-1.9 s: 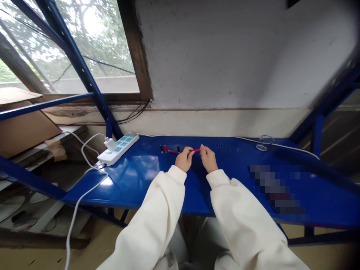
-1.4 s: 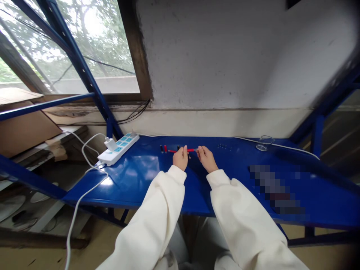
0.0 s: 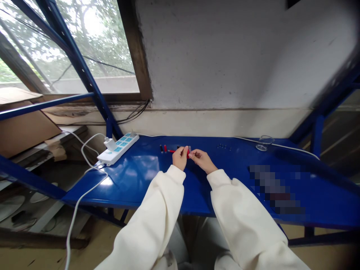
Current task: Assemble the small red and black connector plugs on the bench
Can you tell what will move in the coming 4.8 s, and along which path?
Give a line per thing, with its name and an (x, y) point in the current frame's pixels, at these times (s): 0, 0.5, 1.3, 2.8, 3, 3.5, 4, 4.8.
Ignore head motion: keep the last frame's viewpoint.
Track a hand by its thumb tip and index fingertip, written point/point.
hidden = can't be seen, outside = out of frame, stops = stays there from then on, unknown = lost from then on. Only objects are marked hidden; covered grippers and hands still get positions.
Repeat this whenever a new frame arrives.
red connector plug: (190, 155) (191, 152) (203, 143) (200, 142) stops
black connector plug: (178, 148) (178, 148) (178, 148) (178, 149) (179, 149) (187, 150) (191, 150) (187, 150)
clear plastic sleeve: (190, 149) hidden hidden (204, 140) stops
left hand: (187, 147)/(189, 153) (187, 148)/(190, 150) (197, 158)/(198, 161) (184, 149)/(175, 144) (184, 146)/(180, 144) (192, 148)/(191, 148) (189, 147)/(189, 154) (184, 145)/(184, 152)
right hand: (190, 155)/(191, 156) (191, 155)/(192, 156) (201, 145)/(202, 144) (199, 148)/(199, 149) (194, 149)/(193, 152) (200, 146)/(200, 156) (198, 147)/(199, 157) (194, 152)/(193, 150)

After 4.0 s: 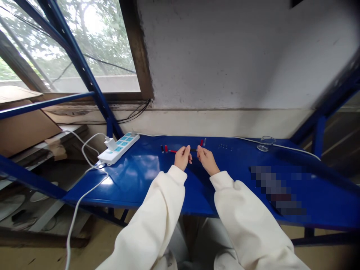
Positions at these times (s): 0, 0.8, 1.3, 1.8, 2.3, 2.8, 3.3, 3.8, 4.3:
black connector plug: (192, 150) (188, 151) (188, 153) (191, 152) (203, 146) stops
clear plastic sleeve: hidden (193, 151) (192, 145) (194, 148) (199, 148) (203, 148) (206, 147) (206, 144) (206, 143)
left hand: (190, 147)/(190, 154) (186, 145)/(185, 152) (191, 147)/(189, 150) (190, 147)/(190, 152) (188, 151)/(188, 151) (193, 156)/(195, 156) (192, 156)/(195, 155) (181, 156)/(184, 147) (176, 158)/(180, 151)
right hand: (200, 147)/(200, 157) (195, 152)/(194, 150) (197, 149)/(196, 149) (192, 155)/(192, 156) (202, 149)/(204, 150) (202, 147)/(203, 148) (205, 149)/(205, 148) (204, 149)/(206, 149) (205, 151)/(208, 153)

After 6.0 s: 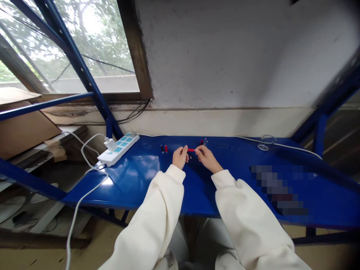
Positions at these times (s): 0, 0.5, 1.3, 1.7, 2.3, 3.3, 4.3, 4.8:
red connector plug: (191, 150) (190, 151) (193, 152) (197, 152) (204, 148) stops
red connector plug: (166, 149) (166, 149) (166, 149) (166, 149) (166, 149) (166, 149) (166, 149) (174, 146)
clear plastic sleeve: hidden hidden (196, 147) hidden hidden (207, 146) stops
left hand: (188, 146)/(186, 155) (187, 147)/(187, 152) (192, 149)/(192, 151) (188, 149)/(189, 150) (192, 155)/(194, 156) (193, 156)/(195, 157) (178, 152)/(174, 143) (170, 152)/(164, 141)
right hand: (196, 150)/(197, 153) (193, 153)/(193, 153) (191, 155)/(192, 155) (197, 155)/(198, 156) (203, 150)/(204, 151) (206, 151)/(208, 152) (205, 154)/(208, 158) (197, 156)/(200, 163)

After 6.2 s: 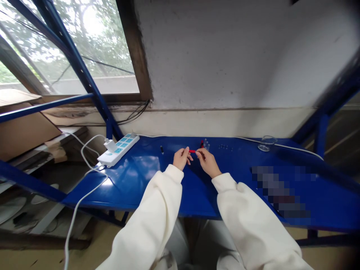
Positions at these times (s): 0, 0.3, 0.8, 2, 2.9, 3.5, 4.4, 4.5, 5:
red connector plug: (192, 151) (191, 152) (192, 153) (204, 149) stops
clear plastic sleeve: hidden hidden (193, 148) hidden hidden (211, 147) stops
left hand: (189, 147)/(190, 154) (189, 147)/(188, 154) (190, 148)/(189, 153) (188, 154)/(189, 153) (188, 154)/(189, 153) (188, 154)/(190, 154) (169, 148)/(155, 146) (168, 148)/(157, 146) (172, 144)/(170, 145)
right hand: (198, 153)/(196, 153) (196, 155)/(194, 153) (197, 153)/(196, 153) (204, 153)/(206, 154) (202, 153)/(204, 155) (206, 154)/(209, 156) stops

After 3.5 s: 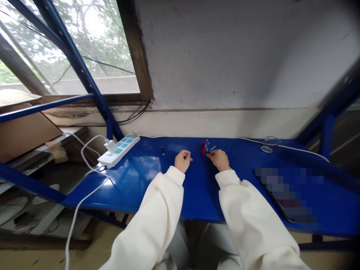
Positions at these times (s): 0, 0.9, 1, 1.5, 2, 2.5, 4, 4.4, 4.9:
black connector plug: (163, 150) (163, 150) (162, 150) (168, 148) (186, 152) (185, 152) (187, 151) stops
left hand: (189, 155)/(191, 154) (169, 149)/(155, 146) (169, 149)/(157, 147) (173, 145)/(171, 146) (193, 152)/(192, 151) (191, 150)/(190, 152) (186, 147)/(183, 155) (187, 148)/(188, 151) (186, 147)/(186, 151)
right hand: (208, 155)/(210, 157) (207, 156)/(210, 157) (207, 156)/(210, 157) (208, 157)/(211, 157) (201, 149)/(199, 160) (198, 151)/(198, 159) (195, 156)/(193, 155) (196, 154)/(194, 157) (195, 155)/(192, 154)

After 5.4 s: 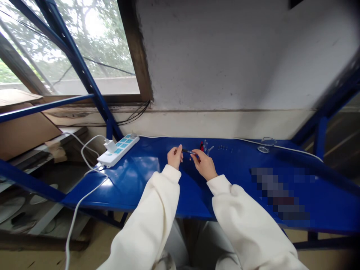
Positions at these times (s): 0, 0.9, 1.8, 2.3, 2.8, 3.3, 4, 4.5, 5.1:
black connector plug: (185, 151) (198, 156) (202, 156) (186, 153) (185, 149) (185, 151) (191, 151) (190, 153) (190, 154)
left hand: (181, 146)/(180, 154) (201, 158)/(198, 158) (202, 159)/(203, 153) (188, 153)/(188, 152) (183, 150)/(183, 149) (183, 151)/(183, 149) (189, 153)/(191, 147) (190, 152)/(189, 151) (192, 153)/(190, 156)
right hand: (193, 156)/(191, 151) (207, 160)/(208, 161) (208, 160)/(209, 160) (204, 156)/(205, 156) (192, 156)/(194, 156) (195, 157)/(196, 156) (194, 156)/(196, 157) (195, 156)/(195, 157) (191, 156)/(192, 157)

